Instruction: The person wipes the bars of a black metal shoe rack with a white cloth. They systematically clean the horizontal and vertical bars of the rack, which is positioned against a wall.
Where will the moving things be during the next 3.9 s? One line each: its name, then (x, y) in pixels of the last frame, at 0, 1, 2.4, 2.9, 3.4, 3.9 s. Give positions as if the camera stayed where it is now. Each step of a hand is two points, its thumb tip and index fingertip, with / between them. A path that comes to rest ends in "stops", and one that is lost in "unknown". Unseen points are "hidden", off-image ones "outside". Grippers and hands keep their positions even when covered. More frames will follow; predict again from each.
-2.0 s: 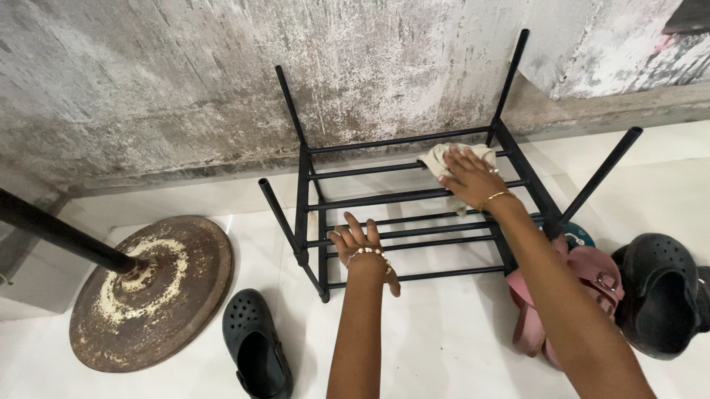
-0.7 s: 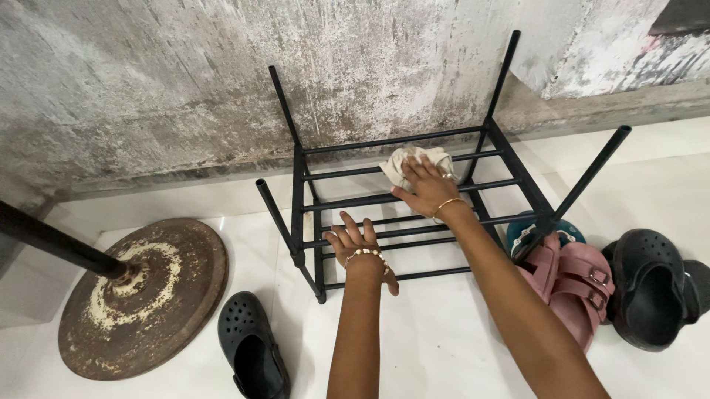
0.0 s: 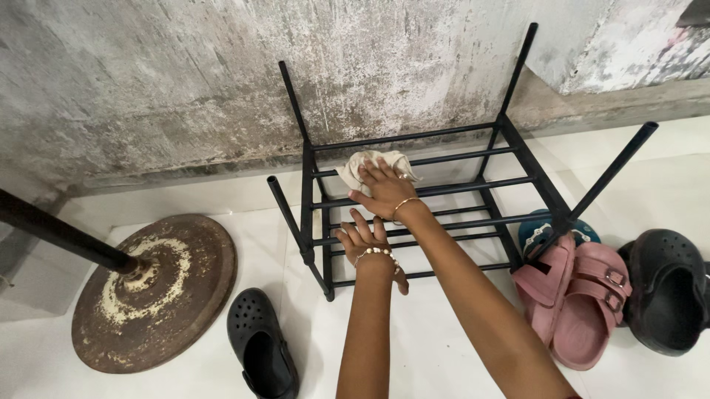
white cloth: (373, 172) (355, 174) (472, 160) (484, 157) (443, 164) (389, 170)
right hand: (351, 195)/(361, 167) (339, 194)/(345, 172) (457, 178)/(463, 151) (463, 180)/(478, 149) (417, 190)/(434, 155) (373, 191)/(377, 163)

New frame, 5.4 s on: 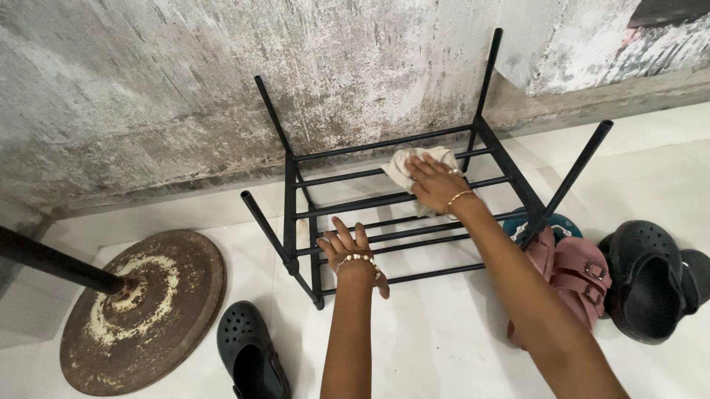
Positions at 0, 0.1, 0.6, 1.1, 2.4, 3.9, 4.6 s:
white cloth: (418, 168) (430, 165) (464, 157) (437, 163) (332, 180) (449, 160) (365, 175)
right hand: (416, 186)/(410, 161) (427, 185)/(422, 159) (459, 177)/(460, 152) (424, 186)/(428, 159) (323, 199)/(323, 178) (435, 178)/(441, 153) (352, 198)/(356, 172)

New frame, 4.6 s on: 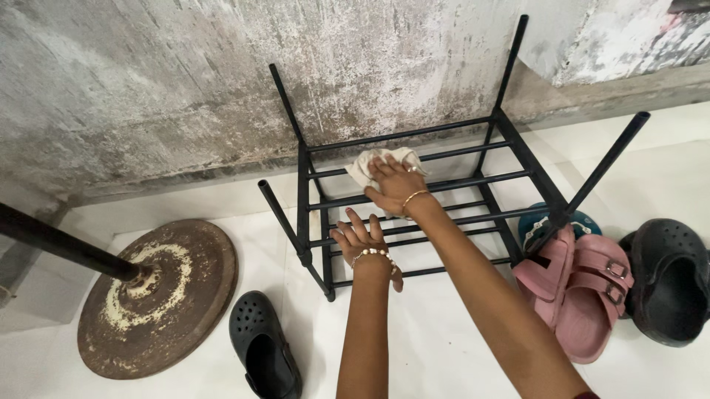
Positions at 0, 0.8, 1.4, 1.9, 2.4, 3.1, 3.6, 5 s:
white cloth: (382, 167) (366, 170) (434, 159) (481, 149) (458, 156) (387, 168) (344, 174) (450, 159)
right hand: (368, 190)/(372, 163) (360, 193)/(360, 168) (428, 178)/(426, 153) (472, 166)/(476, 140) (442, 179)/(449, 151) (372, 190)/(377, 166) (331, 197)/(335, 171) (443, 179)/(443, 151)

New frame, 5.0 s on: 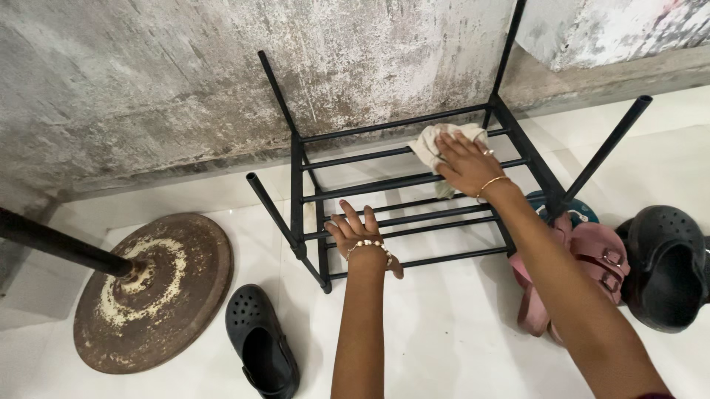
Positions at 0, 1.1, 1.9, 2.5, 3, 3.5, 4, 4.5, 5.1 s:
white cloth: (446, 146) (434, 147) (354, 161) (331, 164) (357, 162) (411, 153) (472, 142) (474, 141) (403, 154)
right hand: (440, 167)/(440, 138) (417, 175)/(426, 144) (337, 190)/(343, 160) (315, 194)/(321, 164) (349, 184)/(350, 159) (403, 175)/(404, 148) (464, 162)/(467, 135) (454, 169)/(468, 137) (385, 180)/(392, 151)

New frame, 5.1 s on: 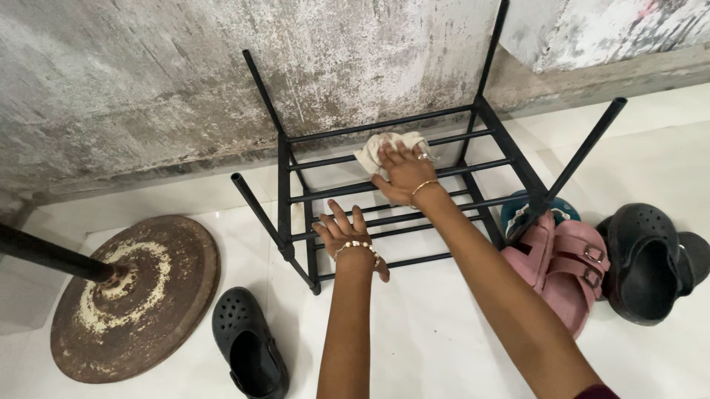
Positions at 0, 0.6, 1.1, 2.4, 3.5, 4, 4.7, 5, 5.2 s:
white cloth: (392, 152) (323, 163) (337, 162) (464, 139) (402, 151) (352, 160) (323, 166) (350, 162) (371, 160)
right hand: (374, 179)/(381, 149) (310, 187)/(313, 162) (332, 186)/(332, 160) (462, 158)/(461, 133) (389, 177)/(393, 150) (340, 185)/(343, 158) (317, 188)/(317, 164) (344, 183)/(344, 159) (367, 177)/(364, 155)

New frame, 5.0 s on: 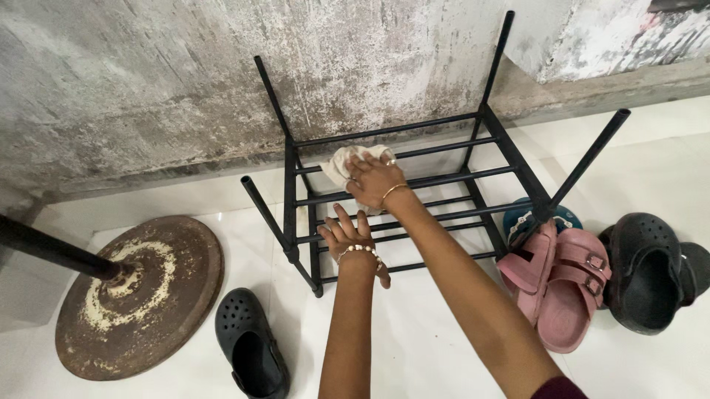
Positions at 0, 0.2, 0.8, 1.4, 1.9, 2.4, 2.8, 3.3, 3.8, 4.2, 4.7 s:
white cloth: (356, 165) (377, 163) (438, 155) (457, 152) (449, 156) (436, 102) (414, 115) (416, 117) (424, 116) (427, 115) (417, 118)
left hand: (385, 291)/(359, 211) (388, 290)/(360, 209) (388, 289)/(360, 209) (390, 288)/(360, 210) (399, 282)/(361, 211) (399, 280)/(361, 209) (399, 279)/(360, 209) (382, 269)/(356, 216) (394, 235)/(382, 171) (381, 229)/(364, 173) (368, 216)/(363, 176)
right hand: (350, 186)/(350, 162) (373, 180)/(370, 158) (435, 167)/(430, 144) (462, 161)/(452, 140) (460, 142)/(455, 134) (448, 88)/(444, 87) (429, 114)/(428, 105) (406, 141)/(413, 116) (410, 144)/(420, 116) (413, 143)/(423, 115) (398, 145)/(415, 118)

